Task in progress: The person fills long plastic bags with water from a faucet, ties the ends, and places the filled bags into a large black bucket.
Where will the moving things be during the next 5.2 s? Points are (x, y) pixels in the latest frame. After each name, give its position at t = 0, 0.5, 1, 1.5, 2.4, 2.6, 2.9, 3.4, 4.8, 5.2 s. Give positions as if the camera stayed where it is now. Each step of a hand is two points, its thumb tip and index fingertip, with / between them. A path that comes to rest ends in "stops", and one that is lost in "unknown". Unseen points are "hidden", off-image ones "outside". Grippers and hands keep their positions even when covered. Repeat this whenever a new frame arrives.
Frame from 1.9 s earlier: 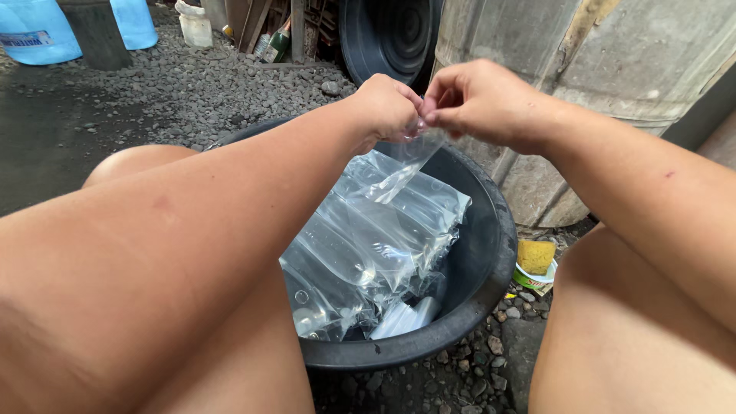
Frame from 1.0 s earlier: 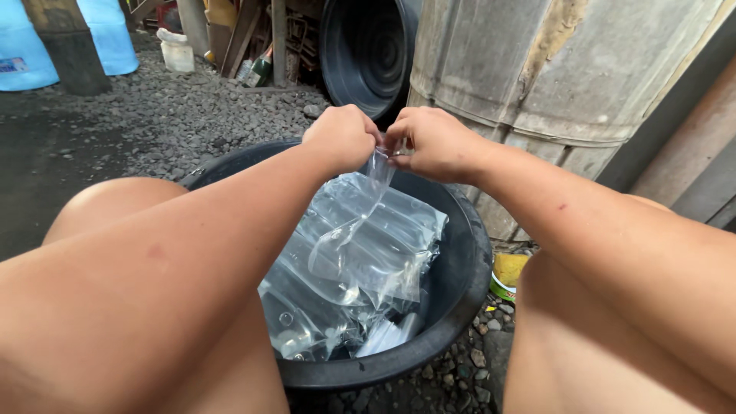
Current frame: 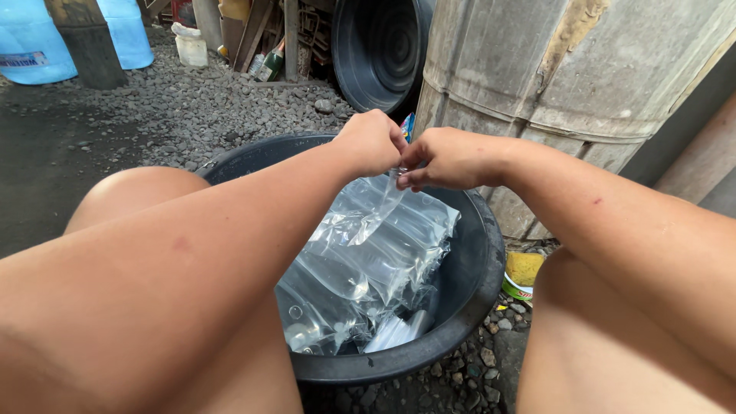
long clear plastic bag: (374, 215) (367, 205) (393, 201) (420, 221) (430, 254) (433, 257) (431, 258) (416, 266) (561, 173) outside
left hand: (397, 161)/(402, 156) (399, 148)/(400, 148) (403, 149)/(397, 147) (425, 171)/(423, 169) (435, 186)/(432, 176) (435, 187)/(431, 184) (441, 196)/(437, 194) (405, 208)/(415, 207) (632, 25)/(655, 24) outside
right hand: (402, 186)/(408, 188) (397, 166)/(389, 166) (397, 166)/(398, 165) (427, 172)/(429, 177) (445, 198)/(445, 201) (445, 197)/(442, 197) (443, 203)/(445, 204) (413, 211)/(422, 216) (710, 66)/(670, 68) outside

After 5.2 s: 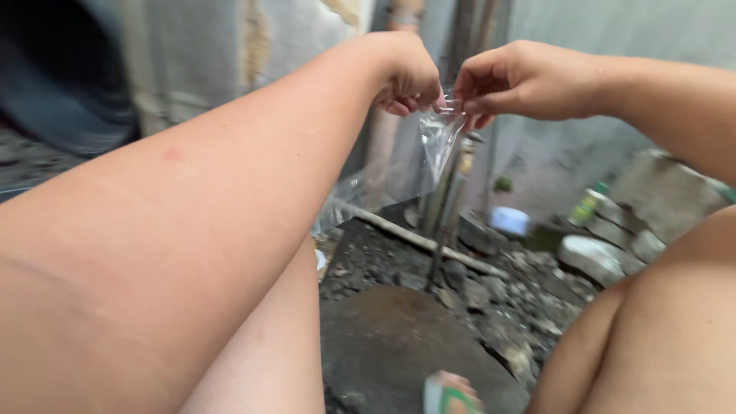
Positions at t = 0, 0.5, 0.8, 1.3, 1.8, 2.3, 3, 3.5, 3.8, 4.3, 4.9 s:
long clear plastic bag: (397, 173) (443, 274) (434, 219) (450, 227) (457, 243) (453, 241) (463, 234) (451, 237) stops
metal faucet handle: (471, 137) (471, 137) (471, 137) (489, 139) (488, 135) (489, 135) (489, 135) (486, 137) (487, 139) (492, 136) (484, 136)
left hand: (430, 107)/(437, 106) (469, 177)/(477, 172) (468, 172)/(470, 172) (477, 166)/(476, 167) (483, 167)/(480, 166) (476, 168)/(480, 163) (472, 162)/(467, 163) (471, 163)/(473, 164) stops
right hand: (469, 109)/(456, 111) (509, 192)/(493, 186) (503, 181)/(491, 175) (491, 139)/(487, 132) (499, 139)/(486, 127) (492, 164)/(496, 171) (495, 158)/(501, 162) (489, 138)/(488, 134) (488, 140)/(489, 135) (478, 135)/(495, 131) (494, 146)/(484, 143)

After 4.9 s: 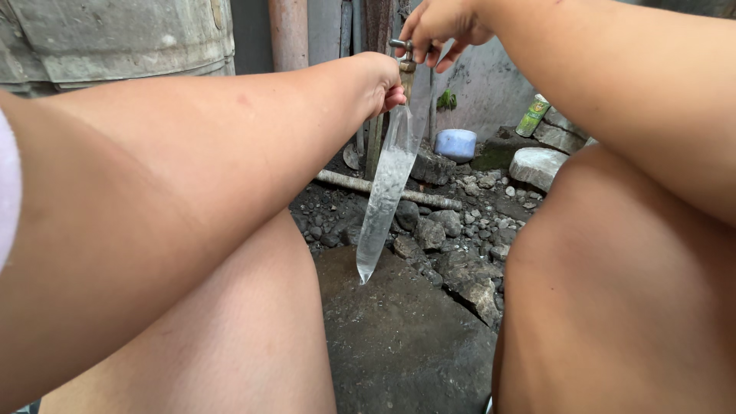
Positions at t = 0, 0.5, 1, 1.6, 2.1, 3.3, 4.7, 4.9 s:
long clear plastic bag: (388, 186) (386, 187) (387, 189) (385, 193) (387, 153) (361, 160) (426, 168) (410, 152)
left hand: (393, 83)/(398, 86) (394, 81)/(398, 83) (393, 84)/(396, 87) (390, 94)/(393, 99) outside (408, 30)/(412, 78) outside outside
right hand: (415, 58)/(403, 55) (410, 49)/(406, 42) (394, 37)/(405, 49) (435, 120)/(430, 127) outside outside outside outside/(432, 9)

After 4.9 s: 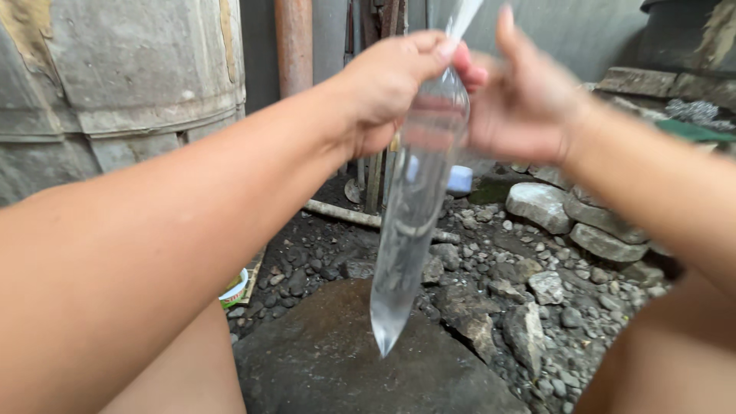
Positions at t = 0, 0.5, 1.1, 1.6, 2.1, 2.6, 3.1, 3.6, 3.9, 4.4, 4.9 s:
long clear plastic bag: (414, 201) (388, 199) (367, 198) (388, 209) (387, 199) (381, 244) (417, 267) (411, 285) (458, 195) outside (570, 172)
left hand: (456, 54)/(471, 74) (370, 28)/(385, 35) (330, 40)/(340, 39) (362, 41)/(371, 47) (369, 42)/(375, 43) (411, 80)/(417, 81) (444, 109)/(446, 102) (490, 140)/(488, 154) (517, 115)/(517, 116) (551, 75)/(542, 84) (617, 30)/(606, 57)
right hand: (493, 27)/(430, 81) (416, 317)/(404, 297) (412, 328)/(402, 295) (442, 323)/(421, 352) (403, 314)/(400, 285) (436, 248)/(438, 251) (473, 96)/(445, 90) (544, 93)/(518, 93) (614, 126)/(595, 129) (611, 47)/(604, 57) (673, 7)/(670, 14)

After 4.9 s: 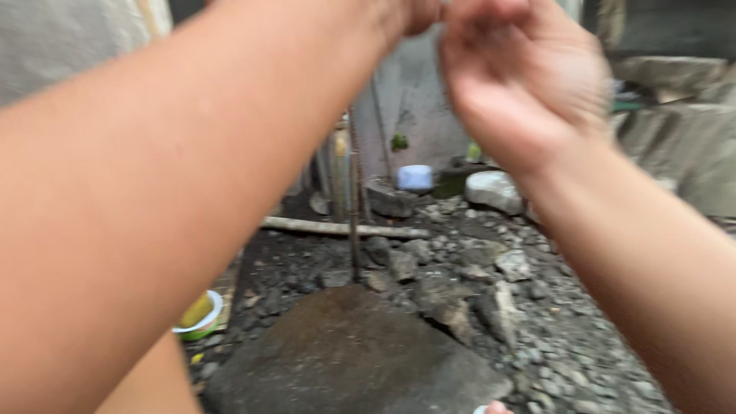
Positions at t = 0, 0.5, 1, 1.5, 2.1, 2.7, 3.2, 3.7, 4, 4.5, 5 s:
long clear plastic bag: (481, 142) (323, 146) (371, 268) (210, 207) outside outside outside outside outside outside outside
left hand: (494, 16)/(492, 40) (386, 13)/(384, 16) (372, 147)/(367, 126) (183, 72)/(171, 69) outside outside outside outside outside outside outside
right hand: outside (416, 17)/(419, 35) (377, 122)/(381, 111) (153, 69)/(167, 67) outside outside outside outside outside outside outside

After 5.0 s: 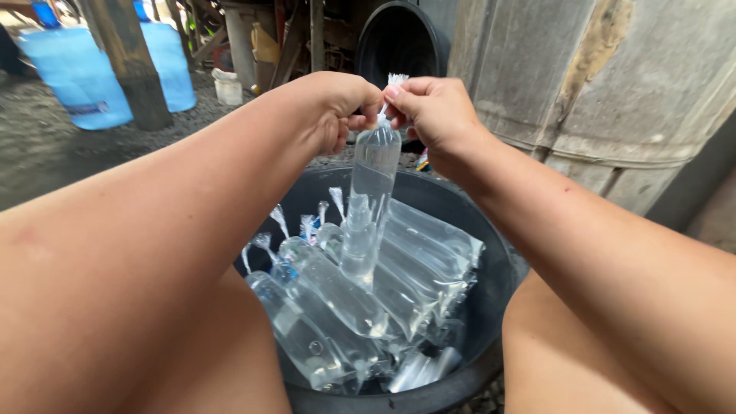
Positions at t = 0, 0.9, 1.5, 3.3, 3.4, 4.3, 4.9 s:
long clear plastic bag: (369, 205) (379, 209) (443, 173) (325, 285) (325, 285) hidden hidden
bundle of empty plastic bags: (423, 369) (423, 369) (423, 369) (438, 363) (438, 363) (387, 224) (336, 300)
left hand: (373, 115)/(374, 109) (401, 120)/(409, 128) (458, 207)/(446, 180) (418, 381)/(417, 383) (418, 382)/(417, 384) (390, 190)/(397, 183) (335, 239)/(324, 224)
right hand: (388, 91)/(384, 105) (417, 45)/(412, 56) outside (634, 105)/(623, 89) (631, 106)/(620, 90) (423, 194)/(424, 194) (465, 182)/(449, 176)

